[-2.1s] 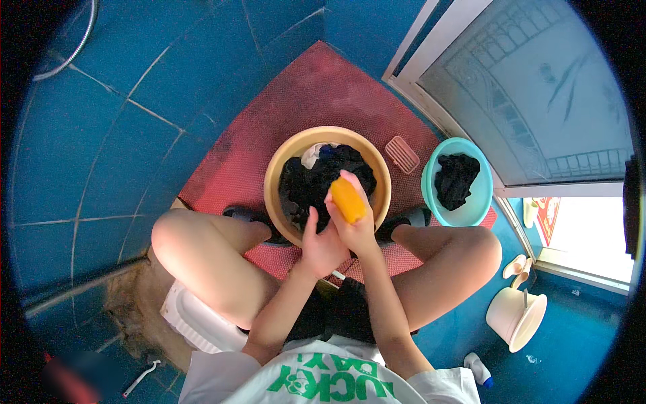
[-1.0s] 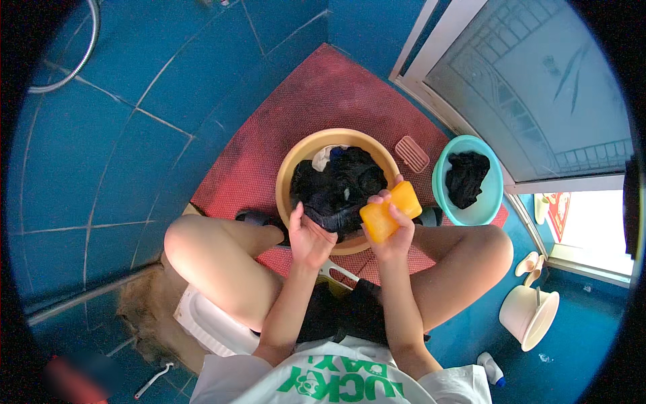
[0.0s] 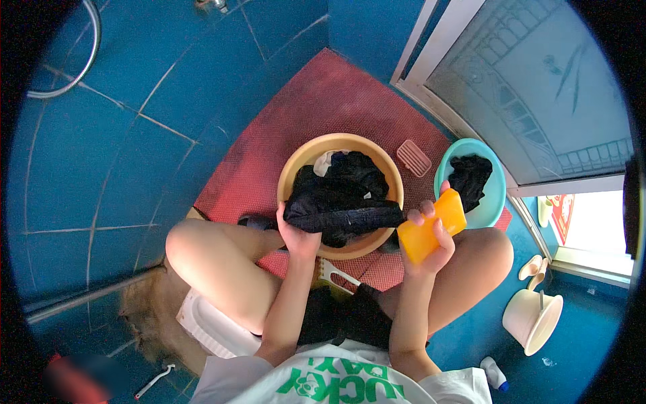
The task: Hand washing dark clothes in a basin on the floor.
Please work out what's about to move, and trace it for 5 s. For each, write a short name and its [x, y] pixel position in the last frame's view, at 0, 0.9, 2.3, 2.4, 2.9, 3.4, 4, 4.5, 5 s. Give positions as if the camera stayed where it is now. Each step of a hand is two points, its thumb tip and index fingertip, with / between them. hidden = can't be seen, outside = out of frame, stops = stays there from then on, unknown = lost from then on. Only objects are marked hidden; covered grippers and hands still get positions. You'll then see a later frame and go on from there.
yellow soap bar: [432, 225] [359, 214] [343, 214] [345, 215] [354, 209] [339, 216] [347, 217] stops
wet dark garment: [339, 210] [327, 205] [324, 202] [323, 202] [327, 208] [319, 200] stops
left hand: [280, 204]/[298, 188] [330, 214]/[327, 223] [317, 206]/[337, 206] [319, 207]/[339, 207] [315, 205]/[331, 196] [313, 213]/[332, 208] [320, 214]/[329, 213] [323, 214]/[332, 217] [326, 215]/[335, 221]
right hand: [440, 229]/[445, 186] [347, 221]/[356, 206] [331, 217]/[355, 211] [332, 216]/[355, 211] [340, 210]/[361, 206] [328, 214]/[344, 207] [341, 208]/[351, 205] stops

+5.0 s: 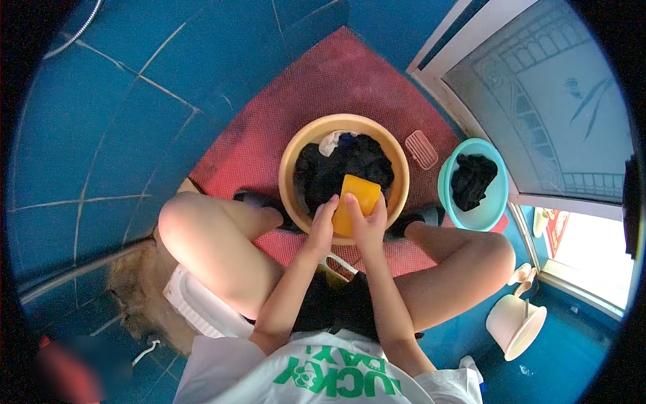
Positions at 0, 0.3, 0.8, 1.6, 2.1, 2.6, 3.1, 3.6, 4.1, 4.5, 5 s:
yellow soap bar: [356, 204] [365, 202] [391, 196] [405, 199] [377, 202] [358, 201] [347, 204] [351, 198] [432, 164] [426, 139] [419, 138]
wet dark garment: [327, 185] [330, 187] [339, 191] [350, 196] [339, 190] [331, 190] [328, 183] [326, 180] [345, 188] [339, 185] [339, 184]
left hand: [331, 198]/[339, 205] [331, 195]/[337, 206] [343, 199]/[348, 208] [324, 187]/[337, 179] [329, 198]/[343, 183] [323, 191]/[338, 181] [319, 190]/[340, 195] [316, 189]/[338, 189] [337, 201]/[328, 190] [321, 199]/[306, 193] [324, 203]/[308, 195]
right hand: [353, 195]/[359, 189] [373, 189]/[365, 191] [406, 185]/[390, 190] [424, 187]/[405, 191] [371, 198]/[378, 186] [346, 204]/[368, 203] [336, 211]/[356, 208] [336, 198]/[355, 198] [421, 156]/[427, 158] [417, 152]/[426, 150] [417, 154]/[421, 148]

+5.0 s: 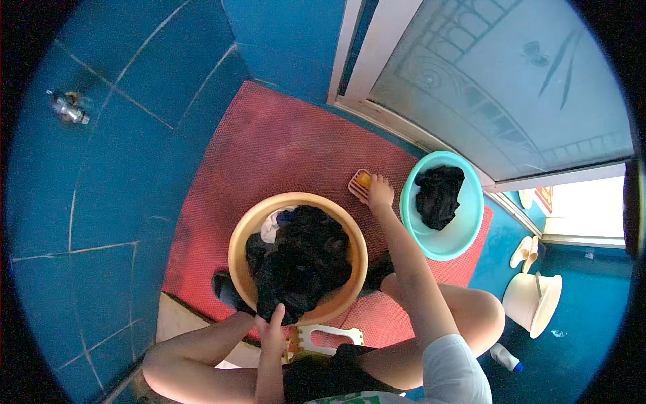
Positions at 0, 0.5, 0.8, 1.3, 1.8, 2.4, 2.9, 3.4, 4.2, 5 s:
yellow soap bar: [364, 181] [365, 187] [361, 191] [371, 201] stops
wet dark garment: [292, 278] [293, 278] [290, 278] [299, 286] [300, 311] [293, 279] [307, 270] [299, 270] [264, 335] [263, 329]
left hand: [281, 307]/[267, 298] [280, 305]/[271, 297] [275, 306]/[269, 297] [302, 312]/[298, 307] [284, 320]/[282, 307] [226, 250]/[236, 227] [235, 269]/[241, 249] [227, 300]/[244, 288] [233, 350]/[259, 310] [220, 370]/[249, 327]
right hand: [371, 190]/[374, 181] [365, 200]/[376, 179] [367, 197]/[372, 183] [343, 172]/[340, 160] [298, 284]/[281, 266] [335, 247]/[324, 234] [379, 246]/[367, 233] [411, 182]/[402, 174] [333, 240]/[326, 232] [301, 343]/[302, 317]

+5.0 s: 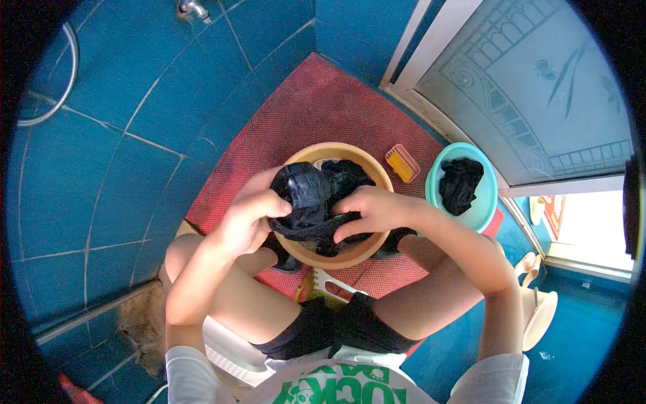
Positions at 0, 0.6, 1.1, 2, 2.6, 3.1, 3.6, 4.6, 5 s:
wet dark garment: [317, 202] [318, 180] [326, 185] [327, 196] [330, 203] [331, 225] [327, 232] [328, 211] [335, 215]
left hand: [281, 205]/[318, 177] [222, 172]/[241, 153] [233, 181]/[249, 172] [277, 169]/[269, 168] [300, 174]/[300, 174] [323, 215]/[305, 200] [320, 220]/[300, 212] [332, 197]/[326, 188] [339, 191]/[329, 189]
right hand: [339, 238]/[341, 222] [382, 169]/[394, 166] [399, 157]/[414, 156] [412, 159]/[433, 170] [385, 195]/[391, 176] [351, 224]/[349, 219] [347, 222]/[345, 223] [329, 212]/[332, 175] [348, 212]/[353, 177]

